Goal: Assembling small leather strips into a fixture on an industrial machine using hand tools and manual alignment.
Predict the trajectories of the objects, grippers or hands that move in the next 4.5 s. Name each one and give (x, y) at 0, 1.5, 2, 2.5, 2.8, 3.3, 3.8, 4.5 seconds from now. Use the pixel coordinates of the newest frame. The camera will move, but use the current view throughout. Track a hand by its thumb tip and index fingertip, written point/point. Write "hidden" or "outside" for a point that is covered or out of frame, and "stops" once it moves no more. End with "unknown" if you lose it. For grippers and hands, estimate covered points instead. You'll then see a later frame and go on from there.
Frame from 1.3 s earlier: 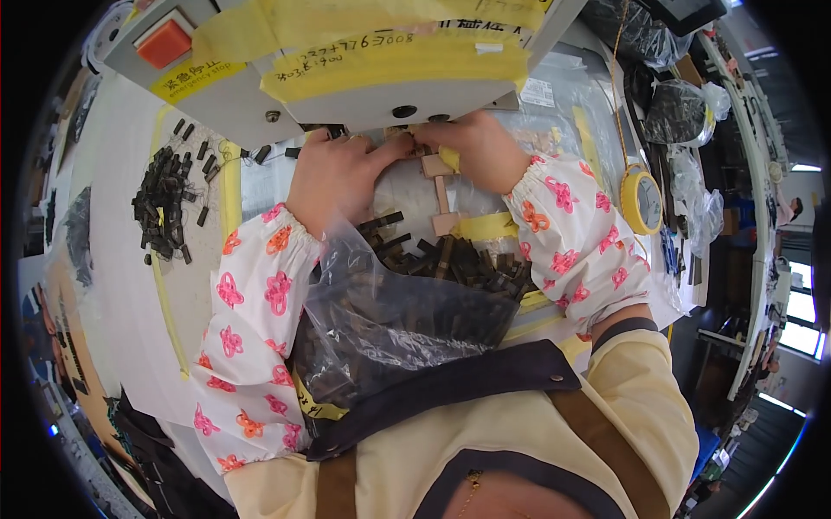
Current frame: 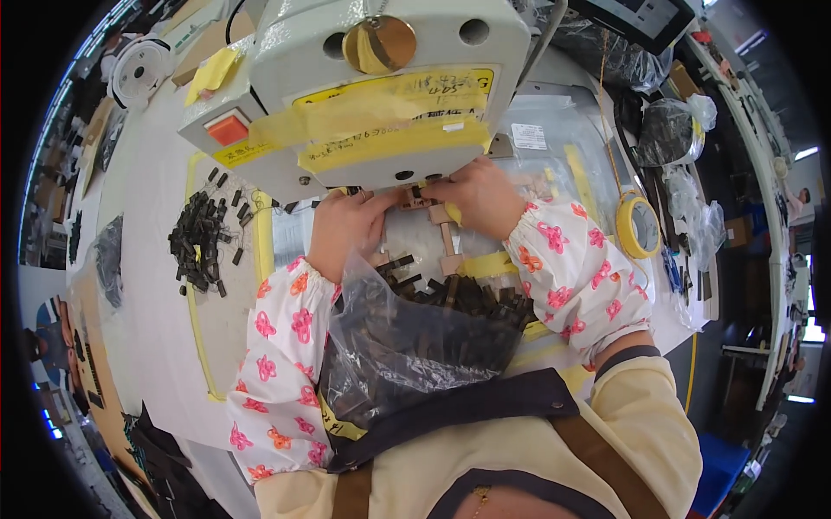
small dark leather strip: (415, 193) (407, 184) (353, 193) hidden hidden hidden hidden hidden
small dark leather strip: hidden hidden (539, 306) (546, 327) (576, 299) (430, 193) (428, 191) (416, 193)
left hand: (380, 213)/(399, 193) (370, 202)/(388, 186) (312, 200)/(316, 182) (391, 202)/(399, 190) (382, 185)/(389, 179) (387, 198)/(392, 183) (374, 204)/(393, 193) (383, 207)/(406, 195)
right hand: (447, 199)/(430, 196) (446, 193)/(423, 188) (552, 315)/(555, 305) (558, 334)/(562, 326) (583, 303)/(586, 298) (448, 196)/(444, 187) (456, 194)/(446, 186) (448, 201)/(430, 192)

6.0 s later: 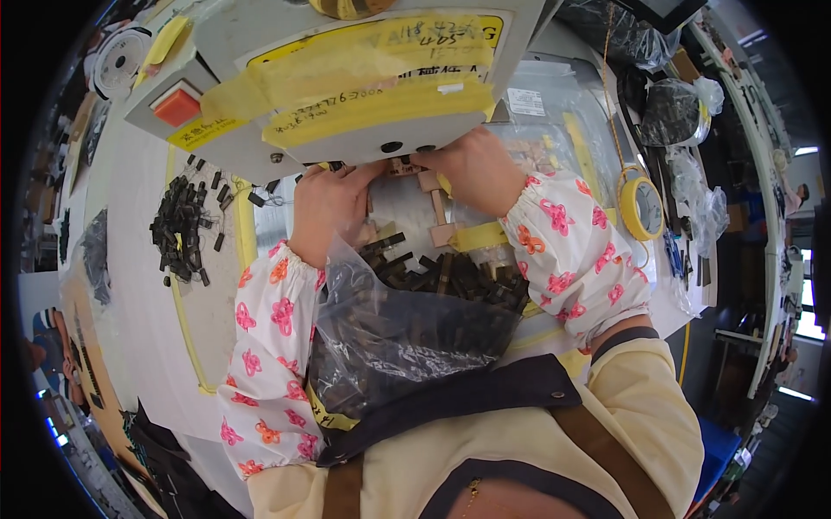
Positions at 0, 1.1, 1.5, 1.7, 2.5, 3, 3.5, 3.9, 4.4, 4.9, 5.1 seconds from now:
small dark leather strip: (405, 160) (402, 157) (350, 166) hidden hidden hidden hidden hidden hidden hidden hidden
small dark leather strip: hidden hidden hidden (407, 226) (415, 164) (418, 164) (414, 163) stops
left hand: (361, 183)/(385, 162) (352, 175)/(357, 163) (294, 189)/(300, 174) (347, 173)/(352, 160) (367, 207)/(375, 155) (352, 183)/(379, 160) (380, 182)/(404, 165) (369, 179)/(396, 166) (373, 181)/(401, 167) (361, 177)/(381, 158) (360, 179)/(381, 162)
right hand: (438, 168)/(422, 162) (435, 184)/(419, 176) (408, 251)/(401, 241) (438, 219)/(430, 207) (447, 168)/(438, 159) (451, 167)/(440, 159) (434, 169)/(418, 161) (438, 173)/(420, 167) stops

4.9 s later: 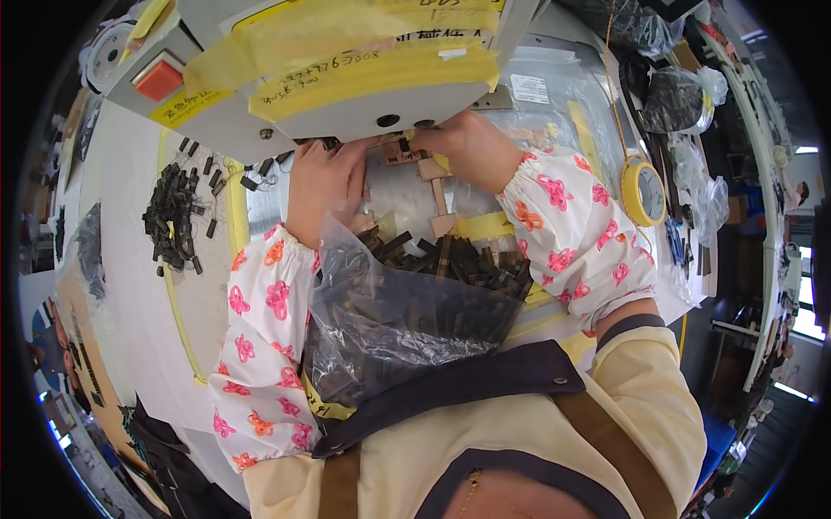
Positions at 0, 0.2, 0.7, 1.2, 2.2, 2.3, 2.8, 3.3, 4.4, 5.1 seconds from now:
small dark leather strip: (404, 145) (405, 145) (403, 139) (403, 135) (353, 162) (353, 162) (343, 172) (352, 187) (353, 190) (362, 190)
left hand: (357, 158)/(377, 139) (355, 161)/(377, 143) (352, 163)/(375, 137) (349, 161)/(374, 137) (286, 183)/(294, 160) (294, 186)/(300, 165) (313, 197)/(319, 184) (325, 186)/(333, 182) (340, 203)/(338, 188) (348, 204)/(344, 187)
right hand: (437, 150)/(420, 147) (436, 150)/(419, 148) (434, 145)/(418, 143) (433, 139)/(414, 139) (410, 235)/(408, 224) (407, 225)/(405, 214) (372, 193)/(359, 173) (358, 183)/(344, 164) (367, 179)/(355, 161) (379, 180)/(360, 160)

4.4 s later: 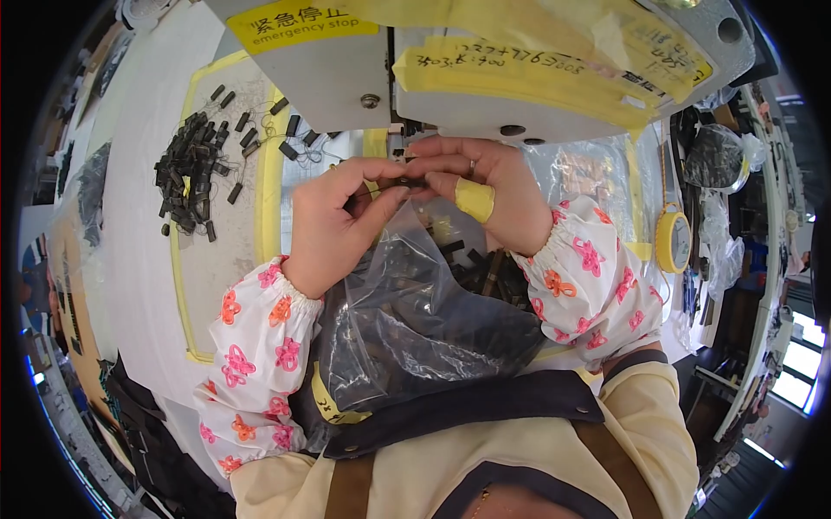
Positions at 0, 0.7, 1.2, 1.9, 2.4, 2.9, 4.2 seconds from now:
small dark leather strip: (406, 182) (417, 185) (386, 160) hidden hidden hidden hidden
small dark leather strip: hidden hidden hidden (470, 192) (474, 148) (475, 147) (468, 142)
left hand: (390, 193)/(393, 177) (400, 196)/(398, 177) (371, 171)/(370, 161) (430, 150)/(435, 130) (413, 135)/(415, 123) (436, 158)/(467, 145) (419, 166)/(463, 145)
right hand: (429, 175)/(415, 152) (441, 179)/(426, 152) (456, 177)/(444, 156) (499, 203)/(502, 192) (511, 161)/(502, 151) (508, 159)/(495, 149) (498, 159)/(484, 151)

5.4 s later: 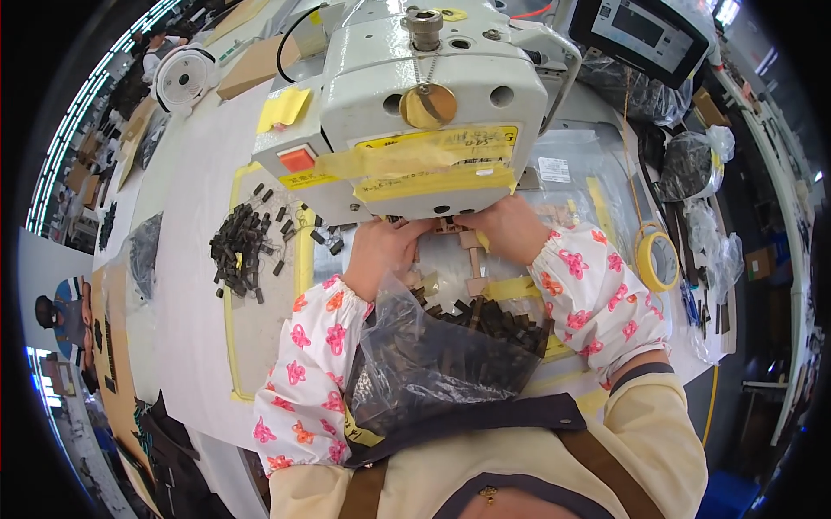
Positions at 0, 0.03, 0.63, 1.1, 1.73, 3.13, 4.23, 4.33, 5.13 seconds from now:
small dark leather strip: (449, 222) (449, 221) (448, 222) (397, 224) hidden hidden hidden hidden hidden
left hand: (410, 236)/(430, 224) (411, 236)/(431, 224) (408, 234)/(430, 224) (355, 237)/(360, 227) (418, 223)/(422, 210) (417, 234)/(433, 223) (423, 242)/(449, 222) (418, 240)/(443, 220) (407, 234)/(431, 220)
right hand: (477, 227)/(460, 220) (477, 228)/(459, 221) (478, 224)/(459, 219) (467, 307)/(469, 294) (478, 304)/(475, 298) (490, 227)/(471, 216) (474, 232)/(465, 227) (474, 230)/(466, 228) (471, 218)/(458, 219)

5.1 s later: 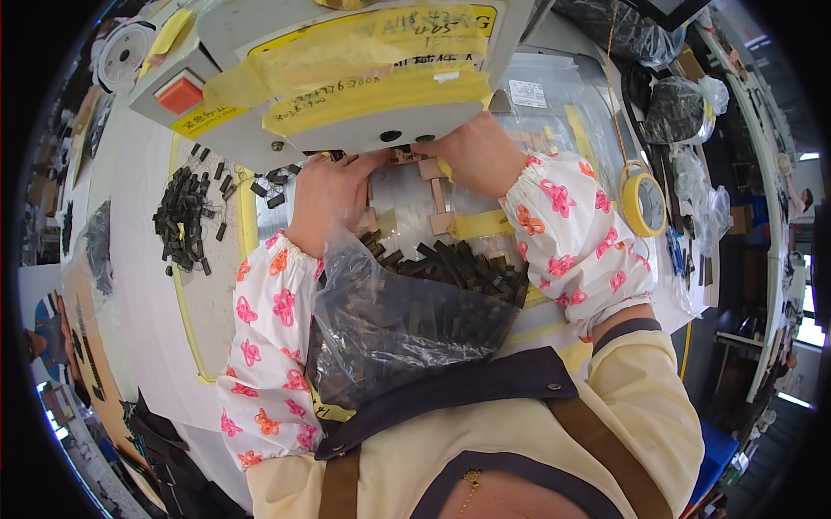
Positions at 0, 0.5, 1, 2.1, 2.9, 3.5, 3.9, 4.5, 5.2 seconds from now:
small dark leather strip: (405, 149) (409, 145) (354, 160) hidden hidden hidden hidden hidden hidden
left hand: (363, 173)/(390, 155) (367, 170)/(383, 149) (319, 180)/(324, 158) (370, 169)/(385, 152) (377, 172)/(399, 160) (378, 171)/(399, 160) (379, 171)/(401, 159) (377, 172)/(402, 159) (381, 182)/(407, 163)
right hand: (437, 151)/(423, 153) (443, 155)/(422, 151) (466, 270)/(469, 252) (444, 153)/(438, 146) (455, 157)/(443, 149) (454, 155)/(443, 150) (450, 161)/(438, 153) (445, 162)/(431, 158) (433, 167)/(424, 160)

